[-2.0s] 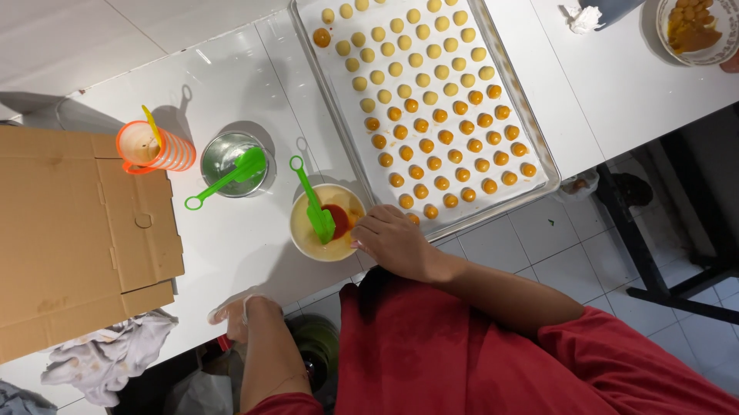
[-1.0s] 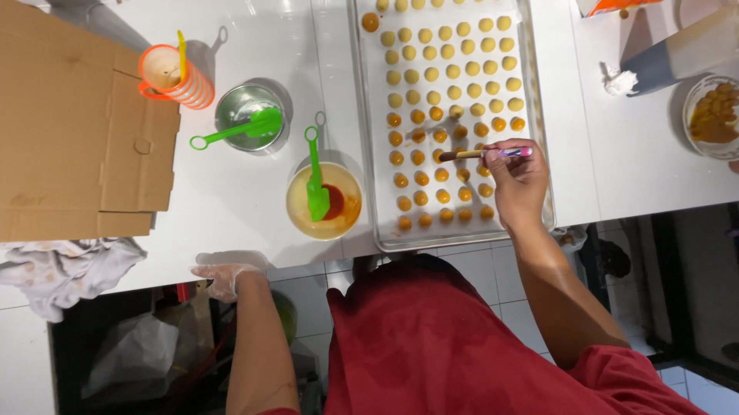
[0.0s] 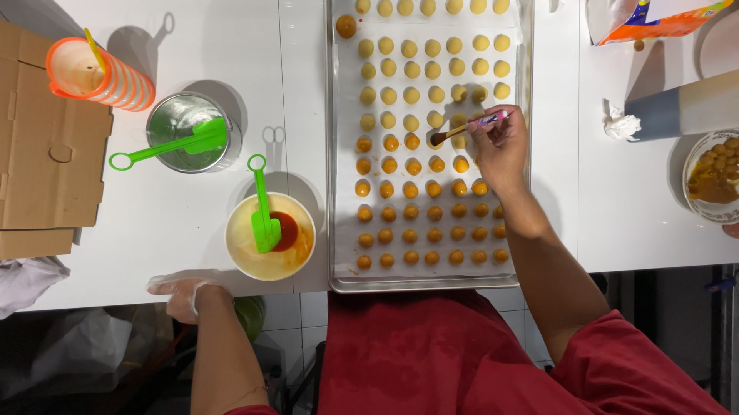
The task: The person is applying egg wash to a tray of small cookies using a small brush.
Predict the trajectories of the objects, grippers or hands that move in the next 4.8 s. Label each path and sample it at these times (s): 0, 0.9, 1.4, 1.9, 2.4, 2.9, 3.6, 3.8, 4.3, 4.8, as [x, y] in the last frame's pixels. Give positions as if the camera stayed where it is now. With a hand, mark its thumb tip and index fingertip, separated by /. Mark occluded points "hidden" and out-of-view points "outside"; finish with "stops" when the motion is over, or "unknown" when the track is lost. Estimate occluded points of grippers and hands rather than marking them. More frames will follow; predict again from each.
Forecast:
small brush with pink handle: [468, 127] [453, 163] [466, 138] [447, 150] [441, 164] [462, 161] [476, 146] [476, 147] [474, 153] [472, 141]
right hand: [470, 125]/[486, 112] [451, 164]/[465, 166] [456, 139]/[466, 141] [443, 145]/[450, 145] [451, 158]/[455, 158] [472, 167]/[475, 166] [490, 151]/[496, 150] [491, 150]/[496, 149] [492, 153]/[496, 152] [490, 146]/[495, 144]

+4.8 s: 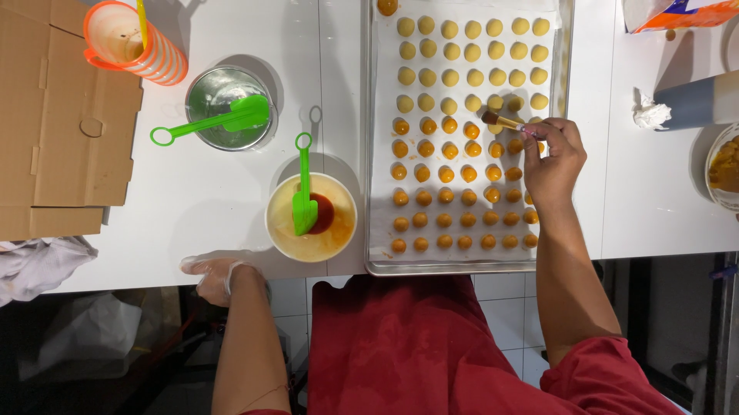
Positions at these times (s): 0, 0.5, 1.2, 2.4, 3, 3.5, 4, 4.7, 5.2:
small brush with pink handle: [513, 124] [519, 135] [509, 122] [534, 140] [523, 135] [508, 153] [541, 144] [506, 138] [511, 146]
right hand: [532, 130]/[537, 128] [527, 134]/[533, 132] [526, 122]/[533, 120] [543, 142]/[551, 142] [529, 135]/[538, 142] [501, 157]/[512, 163] [530, 149]/[543, 153] [518, 133]/[525, 133] [528, 148]/[532, 146]

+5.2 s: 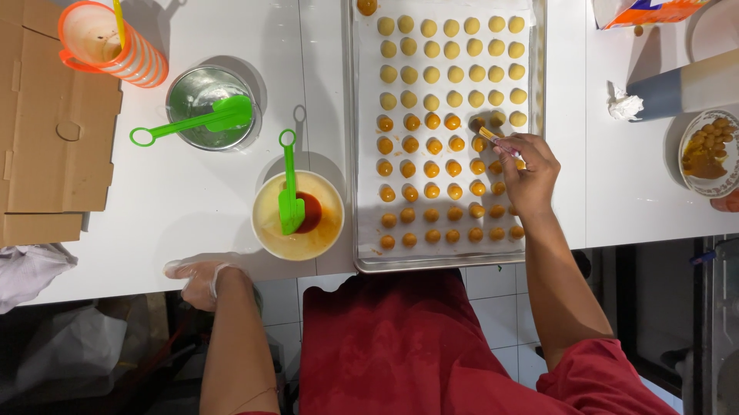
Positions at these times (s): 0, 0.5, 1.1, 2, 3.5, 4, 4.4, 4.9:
small brush with pink handle: [494, 139] [503, 132] [531, 125] [342, 211] [509, 121] [520, 123] [528, 122] [518, 121]
right hand: [511, 141]/[514, 139] [518, 135]/[518, 130] [530, 129]/[546, 124] [342, 211]/[344, 208] [518, 122]/[533, 108] [531, 127]/[548, 109] [538, 124]/[552, 117] [529, 120]/[542, 119]

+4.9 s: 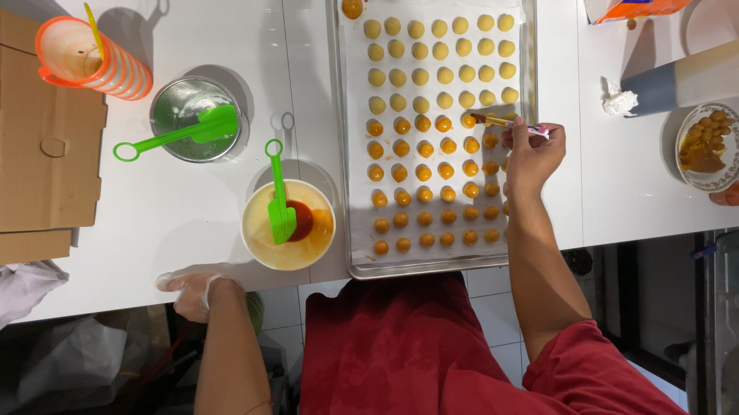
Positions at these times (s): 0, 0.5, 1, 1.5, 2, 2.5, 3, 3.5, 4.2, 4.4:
small brush with pink handle: [510, 123] [508, 115] [485, 115] [494, 108] [487, 124] [493, 128] [551, 114] [521, 126] [532, 126] [513, 122]
right hand: [522, 122]/[535, 121] [516, 113]/[530, 115] [505, 108]/[517, 106] [502, 106]/[511, 101] [498, 123]/[501, 116] [508, 129]/[510, 120] [563, 112]/[575, 112] [533, 126]/[542, 126] [541, 125]/[549, 130] [519, 121]/[526, 122]

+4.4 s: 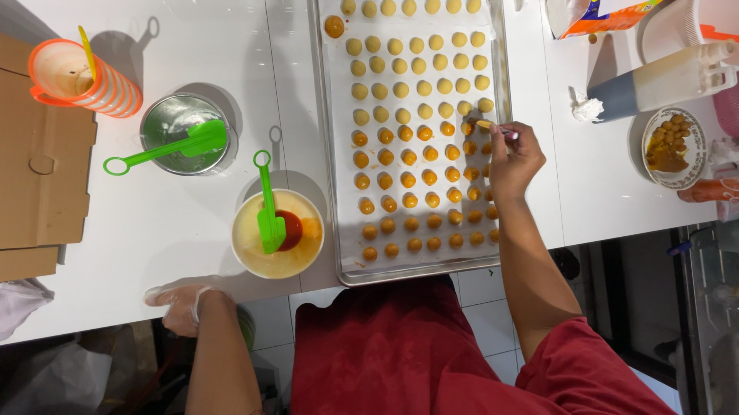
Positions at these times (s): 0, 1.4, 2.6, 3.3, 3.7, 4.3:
small brush with pink handle: [492, 128] [508, 139] [493, 129] [485, 142] [488, 142] [489, 122]
right hand: [497, 127]/[504, 128] [513, 144]/[521, 148] [493, 128]/[503, 126] [481, 141]/[485, 141] [489, 144]/[487, 145] [493, 122]/[501, 119]

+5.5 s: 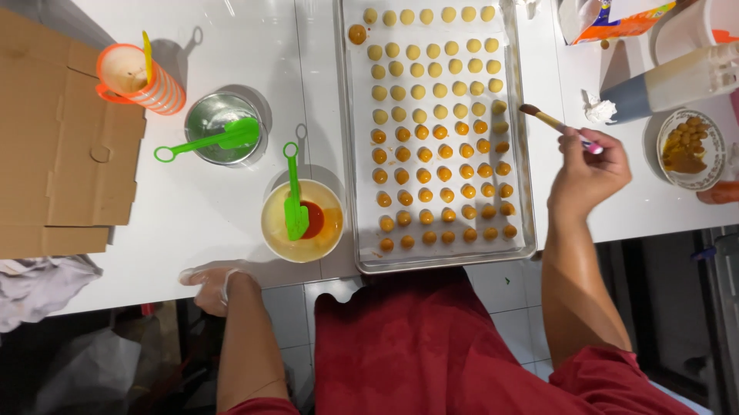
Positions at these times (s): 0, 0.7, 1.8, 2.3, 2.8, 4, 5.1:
small brush with pink handle: [561, 128] [726, 228] outside [620, 232] [347, 214] [346, 228] [373, 216]
left hand: [179, 281]/[213, 291] outside/[153, 344] unknown
right hand: [573, 127]/[582, 133] outside outside [670, 236]/[646, 236] [344, 213]/[344, 207] [345, 228]/[343, 227] [374, 208]/[384, 206]

